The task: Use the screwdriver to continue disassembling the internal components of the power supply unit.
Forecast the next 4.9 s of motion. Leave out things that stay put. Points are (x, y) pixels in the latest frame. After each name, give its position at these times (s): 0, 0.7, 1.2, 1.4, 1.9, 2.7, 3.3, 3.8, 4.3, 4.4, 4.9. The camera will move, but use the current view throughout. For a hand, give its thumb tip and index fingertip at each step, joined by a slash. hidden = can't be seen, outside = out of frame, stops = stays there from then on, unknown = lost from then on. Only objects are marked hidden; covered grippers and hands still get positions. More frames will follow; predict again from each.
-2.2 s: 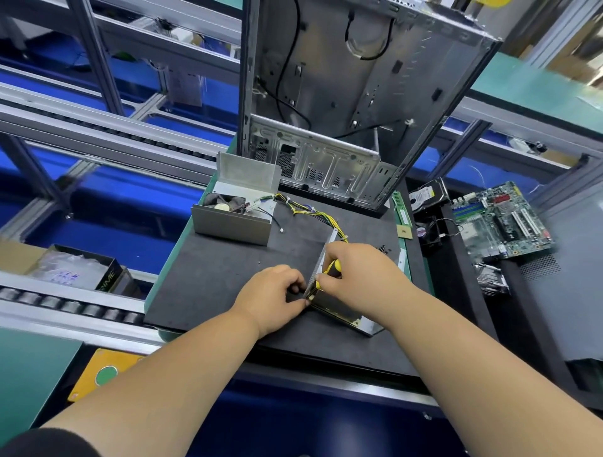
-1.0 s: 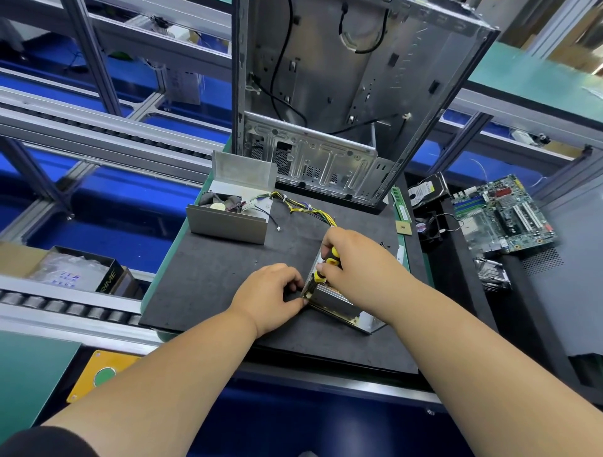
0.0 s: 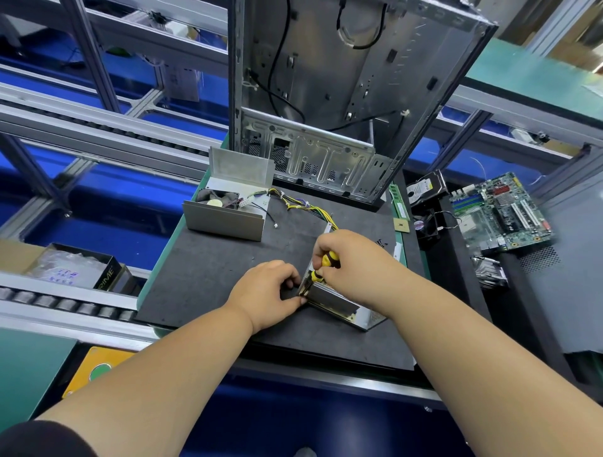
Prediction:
right hand: (322, 266)/(315, 265) (310, 248)/(321, 250) (309, 246)/(322, 249) (324, 256)/(317, 243) (319, 253)/(320, 243) (312, 243)/(324, 248) (311, 244)/(320, 247) (308, 249)/(324, 248) (308, 253)/(324, 243) (307, 247)/(324, 242) (305, 251)/(322, 247)

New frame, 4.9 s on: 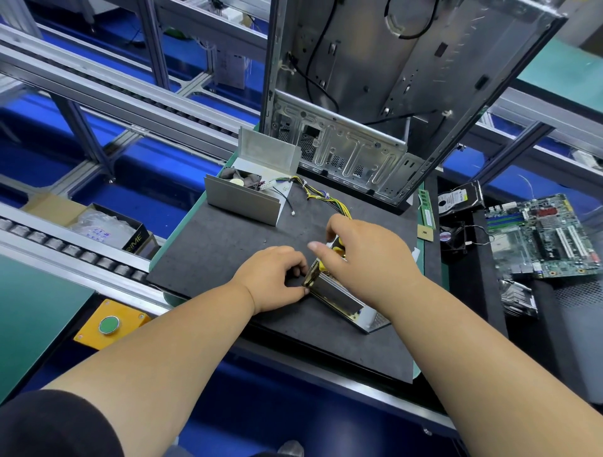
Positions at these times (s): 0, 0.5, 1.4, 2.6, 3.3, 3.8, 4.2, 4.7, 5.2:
yellow and black screwdriver: (328, 256) (330, 255) (333, 253) (511, 213) (527, 211) (519, 227) (511, 221) (416, 193) (376, 202)
small screw: hidden hidden hidden (409, 218) (422, 220) hidden hidden hidden hidden
left hand: (307, 290)/(303, 274) (307, 290)/(302, 276) (307, 291)/(302, 275) (400, 218)/(410, 219) (417, 223)/(424, 220) (403, 237)/(399, 237) (404, 227)/(399, 231) (329, 199)/(336, 200) (322, 233)/(335, 228)
right hand: (313, 239)/(332, 238) (314, 243)/(332, 237) (331, 253)/(331, 241) (542, 197)/(536, 207) (551, 198)/(551, 207) (543, 216)/(538, 225) (533, 212)/(533, 222) (416, 182)/(425, 189) (373, 190)/(381, 193)

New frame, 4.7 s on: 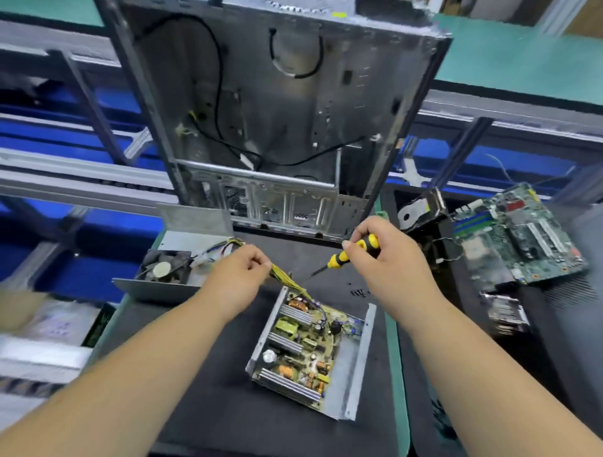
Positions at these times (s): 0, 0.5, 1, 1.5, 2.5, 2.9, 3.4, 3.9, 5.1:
yellow and black screwdriver: (347, 254) (312, 264) (307, 265) (306, 267) (306, 257) stops
left hand: (266, 265)/(271, 267) (271, 300)/(284, 289) (273, 297)/(283, 287) (279, 296)/(286, 284) stops
right hand: (345, 241)/(354, 248) (306, 250)/(315, 253) (300, 255)/(308, 252) (299, 263)/(303, 258) (299, 244)/(306, 240) (295, 238)/(308, 245) (295, 238)/(308, 244) (292, 237)/(310, 246) (303, 247)/(300, 240)

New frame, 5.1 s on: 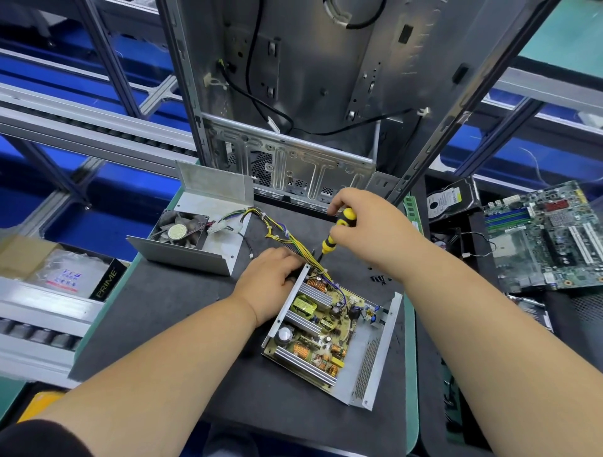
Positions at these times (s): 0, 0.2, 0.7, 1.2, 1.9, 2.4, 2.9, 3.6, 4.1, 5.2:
yellow and black screwdriver: (334, 237) (334, 242) (334, 240) (333, 240) (333, 237) (335, 238) (345, 240) (411, 212) (487, 248) (431, 288)
small screw: hidden hidden hidden hidden hidden hidden hidden (343, 230) (393, 251) hidden
left hand: (296, 274)/(305, 261) (295, 274)/(304, 262) (295, 274)/(304, 262) (296, 274)/(305, 261) (295, 273)/(304, 261) (295, 274)/(303, 261) (280, 274)/(298, 269) (337, 224)/(346, 211) (391, 250)/(390, 255) (278, 248)/(285, 253)
right hand: (333, 225)/(329, 216) (325, 213)/(339, 226) (327, 219)/(331, 224) (326, 214)/(337, 226) (332, 219)/(331, 216) (335, 225)/(333, 218) (343, 223)/(347, 224) (431, 192)/(431, 204) (515, 230)/(511, 241) (418, 313)/(417, 307)

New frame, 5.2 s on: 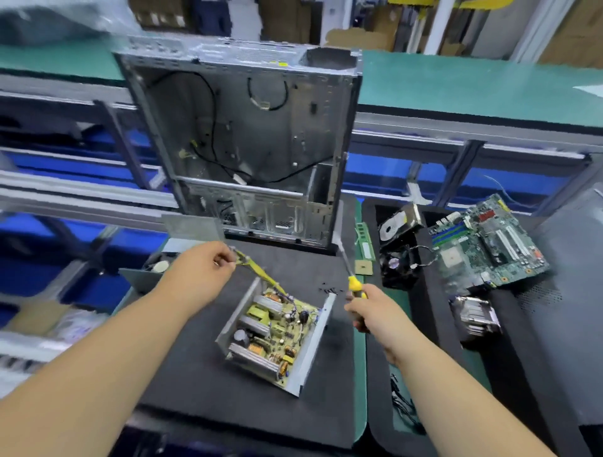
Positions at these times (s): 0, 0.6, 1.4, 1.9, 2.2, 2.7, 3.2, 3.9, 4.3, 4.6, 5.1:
yellow and black screwdriver: (355, 285) (289, 263) (262, 304) (279, 294) (284, 294) (281, 288) (278, 288) (346, 274) (328, 288) (318, 275) (297, 247)
power supply circuit board in metal tray: (273, 336) (273, 336) (274, 339) (273, 339) (284, 331) (284, 325) (281, 322) (287, 324) (286, 323) (274, 313) (250, 275)
left hand: (230, 265)/(234, 266) (169, 252)/(163, 240) (197, 254)/(198, 241) (251, 316)/(253, 297) (254, 319)/(258, 290) (253, 315)/(258, 285) (251, 313)/(254, 283) (208, 263)/(206, 259) (206, 259)/(192, 249) (180, 251)/(177, 254) (181, 221)/(170, 237)
right hand: (347, 307)/(346, 302) (281, 270)/(283, 282) (248, 340)/(267, 287) (263, 321)/(266, 286) (273, 325)/(272, 284) (274, 321)/(270, 279) (271, 321)/(264, 279) (326, 285)/(337, 289) (323, 300)/(336, 312) (316, 290)/(323, 300) (293, 258)/(299, 271)

